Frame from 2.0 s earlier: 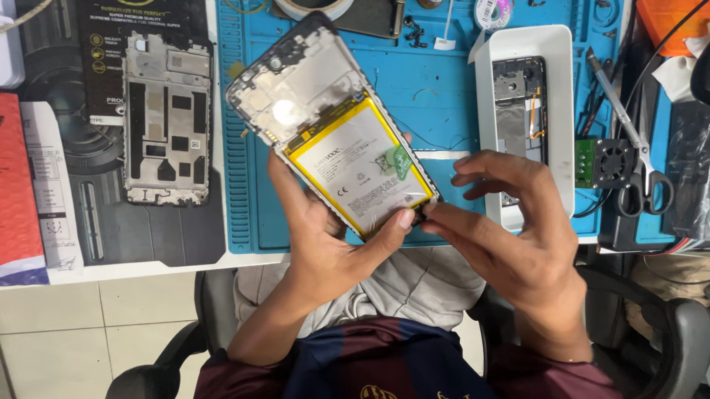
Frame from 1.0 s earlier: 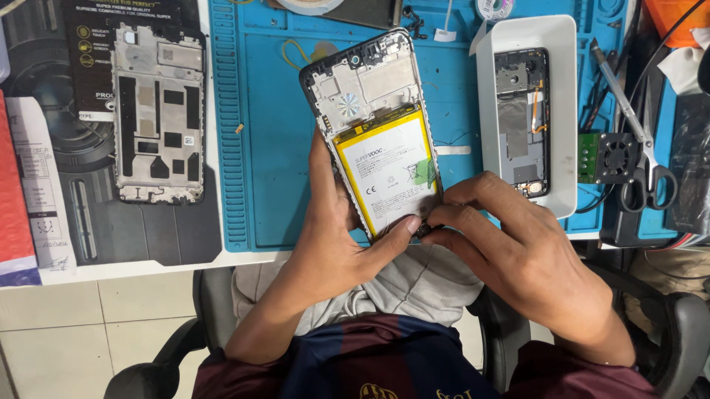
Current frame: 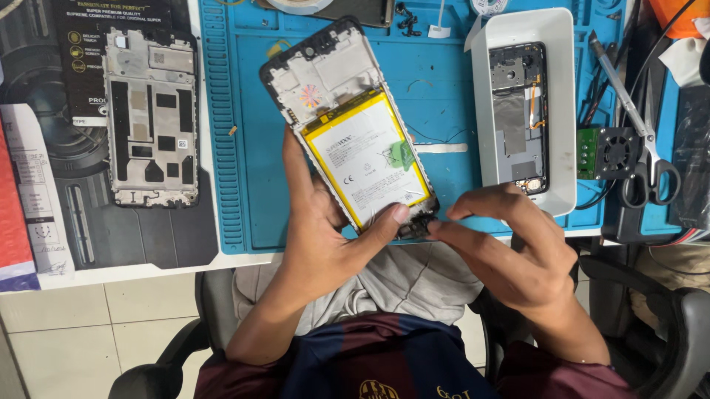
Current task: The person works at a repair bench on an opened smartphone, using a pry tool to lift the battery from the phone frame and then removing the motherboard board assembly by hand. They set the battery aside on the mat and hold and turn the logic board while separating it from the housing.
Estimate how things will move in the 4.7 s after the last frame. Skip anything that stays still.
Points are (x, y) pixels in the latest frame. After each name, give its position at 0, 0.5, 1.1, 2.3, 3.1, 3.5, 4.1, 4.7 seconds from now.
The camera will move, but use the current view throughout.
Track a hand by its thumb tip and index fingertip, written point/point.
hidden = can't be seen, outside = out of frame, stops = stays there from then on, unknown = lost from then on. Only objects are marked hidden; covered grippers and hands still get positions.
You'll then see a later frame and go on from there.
opened phone frame with yellow-edged battery: (349, 131) (244, 113) (299, 121) (336, 138) (339, 139) (349, 143) (373, 151) (356, 140)
small black charging-port board: (419, 226) (359, 226) hidden hidden hidden hidden hidden hidden
left hand: (397, 207)/(299, 109) (321, 176)/(184, 98) (362, 198)/(238, 104) (397, 223)/(288, 146) (400, 223)/(293, 147) (404, 229)/(301, 143) (408, 242)/(318, 142) (399, 234)/(302, 133)
right hand: (435, 233)/(438, 219) (397, 227)/(386, 209) (434, 215)/(431, 199) (435, 217)/(442, 207) (430, 218)/(442, 202) (437, 220)/(454, 196) (438, 241)/(450, 201) (442, 232)/(435, 217)

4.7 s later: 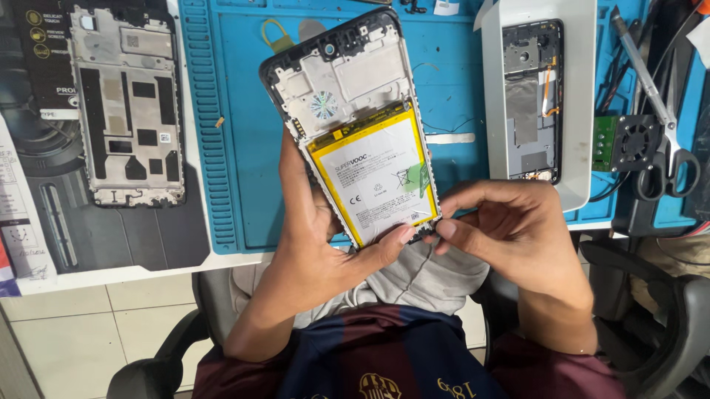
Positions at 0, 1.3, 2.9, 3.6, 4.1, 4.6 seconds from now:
opened phone frame with yellow-edged battery: (355, 131) (326, 124) (250, 222) (216, 173) (236, 182) (232, 214)
curved metal tweezers: (448, 139) (448, 139) (448, 139) (411, 188) (384, 193) (390, 198)
left hand: (401, 232)/(295, 125) (392, 222)/(269, 125) (359, 213)/(293, 161) (331, 201)/(183, 176) (353, 201)/(208, 197) (354, 209)/(180, 232)
right hand: (447, 227)/(439, 211) (435, 212)/(421, 209) (434, 211)/(423, 185) (436, 194)/(423, 169) (407, 190)/(406, 177) (405, 198)/(407, 182)

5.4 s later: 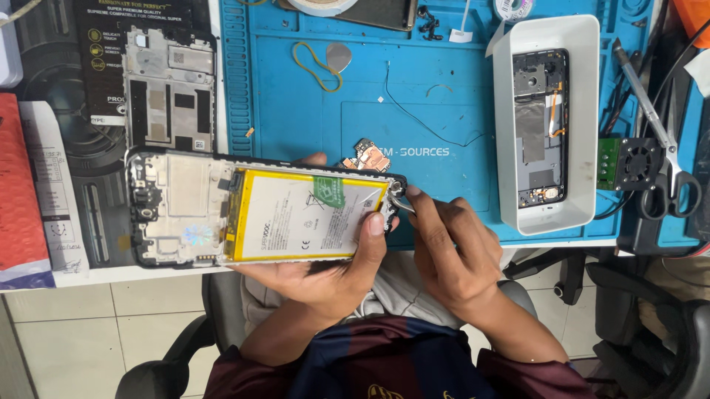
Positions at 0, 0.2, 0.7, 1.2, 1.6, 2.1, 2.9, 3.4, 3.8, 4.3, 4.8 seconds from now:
opened phone frame with yellow-edged battery: (264, 208) (257, 204) (261, 188) (277, 179) (278, 155) (288, 145) (333, 158) (338, 157) (344, 158) (350, 157) (351, 154)
small black charging-port board: (382, 225) (382, 225) (382, 225) hidden hidden hidden (405, 240) (405, 237) (409, 241) (417, 245) (416, 246)
curved metal tweezers: (404, 205) (431, 210) (430, 169) (433, 188) stops
left hand: (369, 214)/(219, 212) (365, 211)/(211, 207) (365, 208)/(218, 190) (383, 219)/(241, 178) (372, 216)/(248, 153) (366, 212)/(271, 135) (391, 224)/(323, 143) (391, 223)/(327, 139) (394, 225)/(328, 135) (406, 234)/(339, 138) (406, 236)/(336, 141)
right hand: (425, 208)/(422, 188) (447, 200)/(442, 182) (436, 183)/(437, 152) (416, 209)/(415, 196) (413, 208)/(412, 189) (399, 238)/(405, 221) (440, 247)/(431, 220) (424, 239)/(422, 217) (435, 242)/(423, 220) (435, 247)/(441, 207) (428, 236)/(433, 203)

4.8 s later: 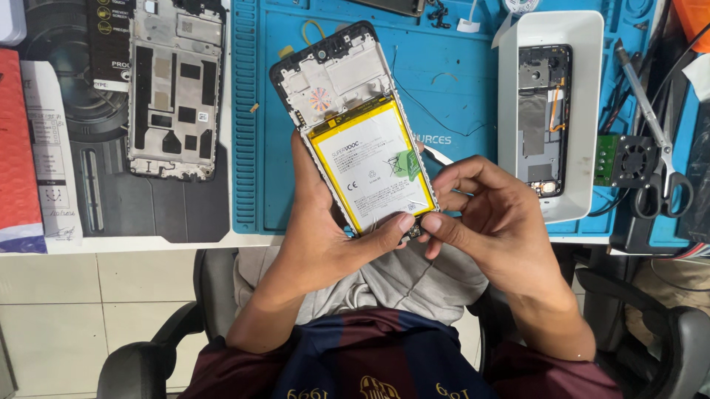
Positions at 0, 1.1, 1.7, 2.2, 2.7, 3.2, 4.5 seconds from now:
opened phone frame with yellow-edged battery: (355, 133) (354, 137) (377, 122) (375, 122) (380, 122) (377, 120) (382, 124)
left hand: (406, 216)/(342, 118) (409, 222)/(346, 129) (410, 216)/(374, 124) (406, 220)/(373, 130) (405, 231)/(361, 124) (395, 228)/(354, 124) (406, 233)/(367, 132)

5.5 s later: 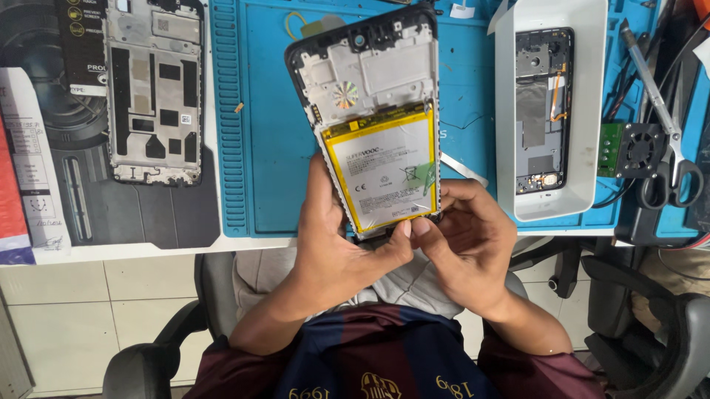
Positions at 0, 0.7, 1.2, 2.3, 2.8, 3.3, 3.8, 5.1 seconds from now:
opened phone frame with yellow-edged battery: (372, 126) (365, 121) (370, 124) (390, 129) (384, 137) (382, 136) (369, 128) (336, 130)
left hand: (409, 229)/(362, 149) (402, 225)/(361, 145) (403, 226)/(361, 145) (394, 221)/(365, 129) (392, 226)/(376, 144) (392, 226)/(367, 140) (392, 216)/(363, 135) (405, 220)/(338, 131)
right hand: (421, 220)/(429, 188) (417, 225)/(432, 183) (420, 220)/(432, 189) (414, 225)/(420, 184) (405, 233)/(417, 195) (400, 236)/(416, 193) (403, 228)/(415, 187) (406, 223)/(406, 181)

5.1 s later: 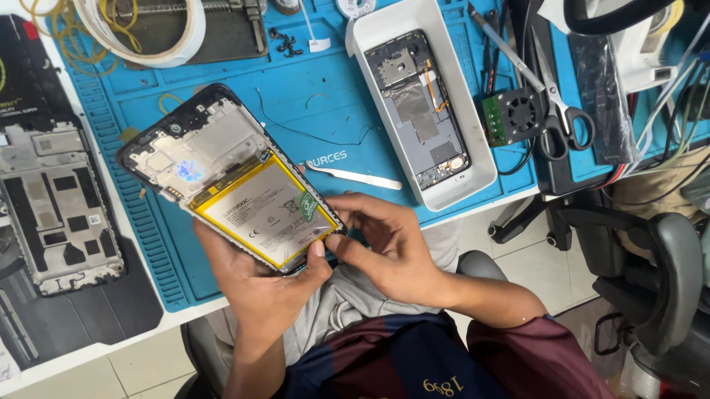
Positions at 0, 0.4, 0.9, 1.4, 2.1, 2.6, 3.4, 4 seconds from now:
opened phone frame with yellow-edged battery: (233, 182) (243, 176) (253, 175) (261, 174) (254, 172) (245, 176) (247, 252) (221, 267)
left hand: (325, 242)/(232, 184) (319, 243)/(234, 178) (320, 238)/(252, 180) (321, 239)/(257, 179) (306, 238)/(246, 180) (321, 232)/(250, 199) (331, 240)/(225, 243) (317, 243)/(192, 255)
right hand: (334, 242)/(322, 204) (331, 241)/(321, 201) (333, 235)/(326, 201) (333, 234)/(328, 203) (346, 239)/(331, 195) (341, 229)/(333, 180) (346, 229)/(343, 219) (336, 235)/(328, 220)

